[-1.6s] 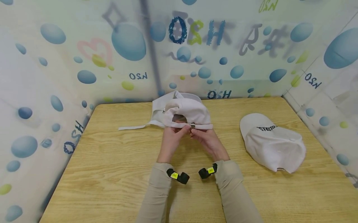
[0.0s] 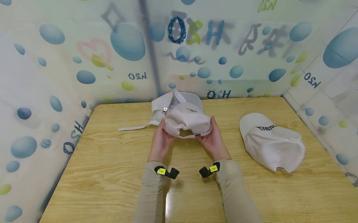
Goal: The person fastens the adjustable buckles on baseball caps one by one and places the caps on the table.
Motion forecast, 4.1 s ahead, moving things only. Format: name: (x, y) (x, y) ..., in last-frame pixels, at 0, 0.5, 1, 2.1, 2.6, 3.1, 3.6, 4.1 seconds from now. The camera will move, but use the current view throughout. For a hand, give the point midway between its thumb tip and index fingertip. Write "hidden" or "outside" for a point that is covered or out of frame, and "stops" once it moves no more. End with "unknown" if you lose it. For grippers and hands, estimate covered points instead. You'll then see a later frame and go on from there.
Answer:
pale pink baseball cap: (188, 120) (188, 124) (179, 124) (118, 149) (117, 153) (119, 156) stops
left hand: (164, 119) (166, 122) (153, 124) unknown
right hand: (203, 117) (201, 122) (193, 122) (140, 148) (140, 151) (142, 154) (156, 142) (182, 133)

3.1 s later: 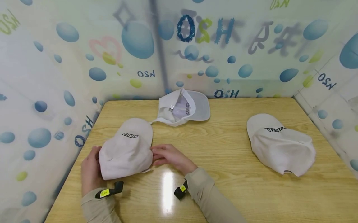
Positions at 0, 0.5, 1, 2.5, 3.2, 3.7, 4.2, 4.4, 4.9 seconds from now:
white baseball cap: (182, 108) (182, 108) (182, 108) (187, 111) (190, 108) (205, 119) (204, 121) (196, 116) (197, 115)
left hand: (94, 147) (86, 139) (145, 123) (186, 124) (183, 117) (186, 116) (173, 112) (166, 109) (171, 111)
right hand: (148, 150) (163, 139) (188, 131) (211, 125) (210, 123) (219, 121) (222, 121) (218, 125) (213, 122)

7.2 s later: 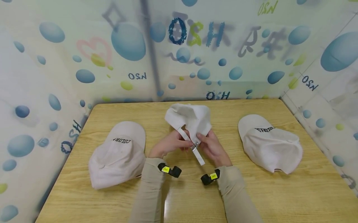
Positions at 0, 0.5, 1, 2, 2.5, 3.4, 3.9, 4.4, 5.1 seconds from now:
left hand: (189, 143) (188, 139) (188, 136) (180, 128) (178, 125) (178, 122) (181, 123) stops
right hand: (194, 129) (195, 132) (197, 132) (196, 131) (199, 129) (196, 128) (200, 126) stops

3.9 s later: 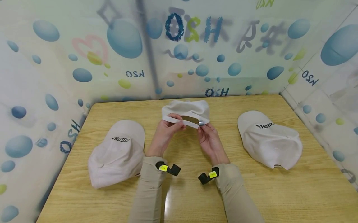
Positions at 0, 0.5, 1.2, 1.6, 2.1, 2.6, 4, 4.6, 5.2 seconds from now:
left hand: (179, 121) (179, 119) (180, 119) (180, 119) (181, 119) (181, 120) (186, 120) (188, 121) (189, 122)

